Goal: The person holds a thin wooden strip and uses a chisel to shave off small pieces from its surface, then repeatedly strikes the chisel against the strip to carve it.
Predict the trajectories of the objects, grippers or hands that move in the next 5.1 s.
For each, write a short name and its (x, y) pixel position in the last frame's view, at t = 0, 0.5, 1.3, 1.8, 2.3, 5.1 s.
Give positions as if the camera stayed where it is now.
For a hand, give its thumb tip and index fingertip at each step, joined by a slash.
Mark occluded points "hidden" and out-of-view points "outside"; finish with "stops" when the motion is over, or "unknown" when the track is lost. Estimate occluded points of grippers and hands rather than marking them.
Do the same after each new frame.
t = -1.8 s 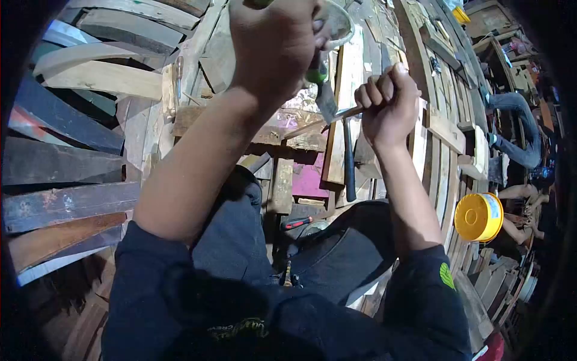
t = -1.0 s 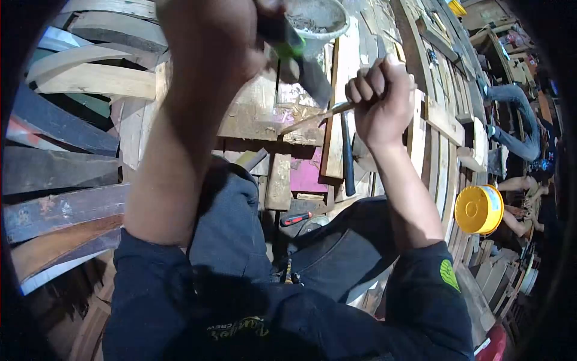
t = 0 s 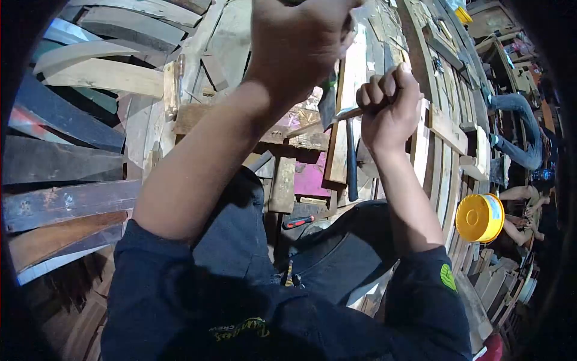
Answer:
green-handled chisel: (329, 81) (316, 62) (317, 65) (327, 103) (319, 68) (325, 77)
left hand: outside/(331, 11) outside outside (362, 7)/(351, 25) outside (366, 31)/(345, 39)
right hand: (402, 66)/(395, 95) (406, 66)/(395, 94) (411, 67)/(395, 95) (410, 65)/(388, 94) (410, 66)/(396, 94) (397, 71)/(380, 98)

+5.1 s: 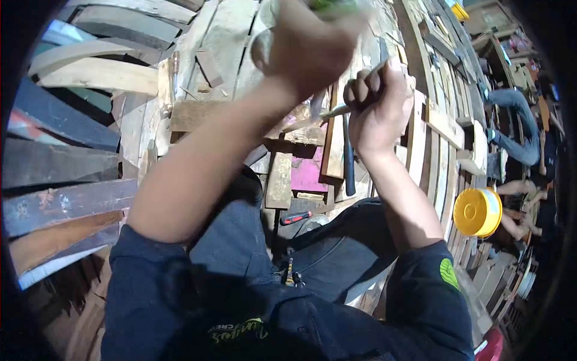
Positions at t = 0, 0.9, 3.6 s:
green-handled chisel: (323, 68) (318, 73) (310, 63)
left hand: (364, 22)/(343, 30) (349, 10)/(340, 26) outside
right hand: (396, 62)/(378, 90) (421, 62)/(407, 89) (396, 65)/(391, 88)

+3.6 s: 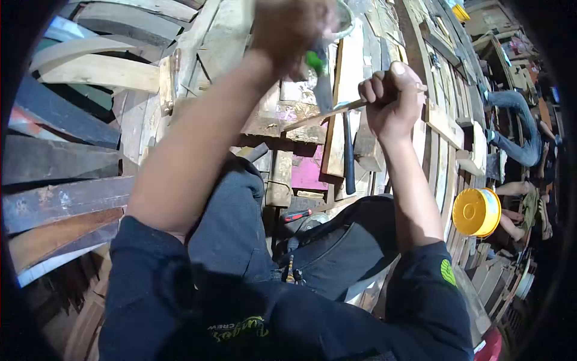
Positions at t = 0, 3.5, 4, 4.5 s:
green-handled chisel: (315, 61) (348, 66) (325, 84) (329, 73)
thin wooden strip: (350, 106) (351, 112) (361, 108) (361, 108)
left hand: outside (365, 63)/(354, 62) (362, 39)/(348, 41) (358, 30)/(346, 27)

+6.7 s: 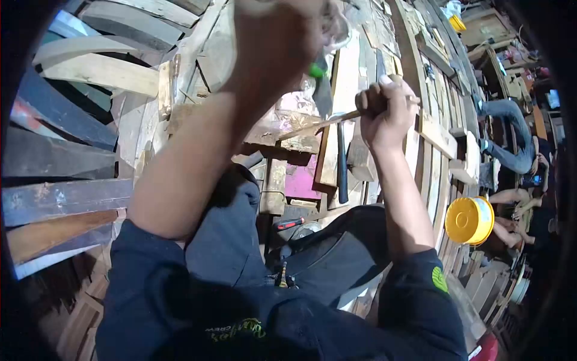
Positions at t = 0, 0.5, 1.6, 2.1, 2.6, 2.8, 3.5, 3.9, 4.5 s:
green-handled chisel: (316, 70) (327, 82) (331, 96) (321, 65) (340, 35) (336, 69) (330, 62) (306, 32) (315, 85)
thin wooden strip: (347, 116) (345, 118) (350, 118) (350, 115) (348, 116) (351, 114) (348, 119) (340, 121) (331, 120)
left hand: (339, 16)/(323, 27) (331, 15)/(327, 31) (343, 22)/(334, 37) outside/(309, 14) (358, 41)/(340, 51) (376, 44)/(356, 55) (348, 65)/(338, 71) (329, 34)/(318, 34) (348, 19)/(337, 23)
right hand: (383, 78)/(382, 98) (388, 75)/(381, 96) (396, 75)/(388, 95) (393, 73)/(384, 93) (382, 77)/(375, 83) (391, 75)/(382, 90) (394, 79)/(393, 103) (402, 83)/(399, 104) (398, 66)/(392, 91)

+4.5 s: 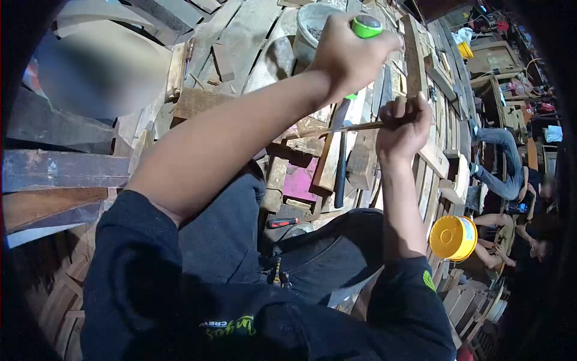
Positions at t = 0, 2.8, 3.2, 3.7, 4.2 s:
green-handled chisel: (352, 94) (361, 87) (366, 95) (394, 81) (360, 96)
thin wooden strip: (354, 127) (368, 131) (370, 131) (365, 133) (366, 133)
left hand: (394, 44)/(383, 44) (404, 63)/(387, 63) (404, 66)/(396, 70) (407, 88)/(395, 88) (394, 31)/(387, 48)
right hand: (421, 91)/(412, 111) (423, 101)/(409, 118) (423, 103)/(407, 122) (425, 104)/(411, 121) (434, 108)/(421, 123)

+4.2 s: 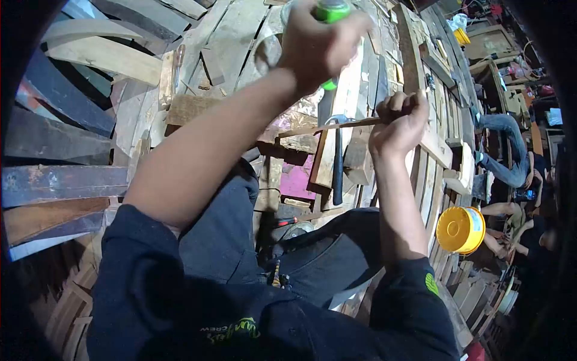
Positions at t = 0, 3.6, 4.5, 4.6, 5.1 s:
green-handled chisel: (329, 83) (328, 78) (337, 72) (333, 65) (331, 78)
thin wooden strip: (350, 125) (354, 114) (353, 116) (354, 116) (350, 110)
left hand: (358, 8)/(351, 26) (359, 33)/(358, 41) (355, 3)/(348, 12) outside/(344, 5) (360, 35)/(348, 42)
right hand: (423, 91)/(410, 108) (395, 85)/(389, 110) (411, 81)/(399, 95) (410, 80)/(399, 97) (395, 75)/(379, 89)

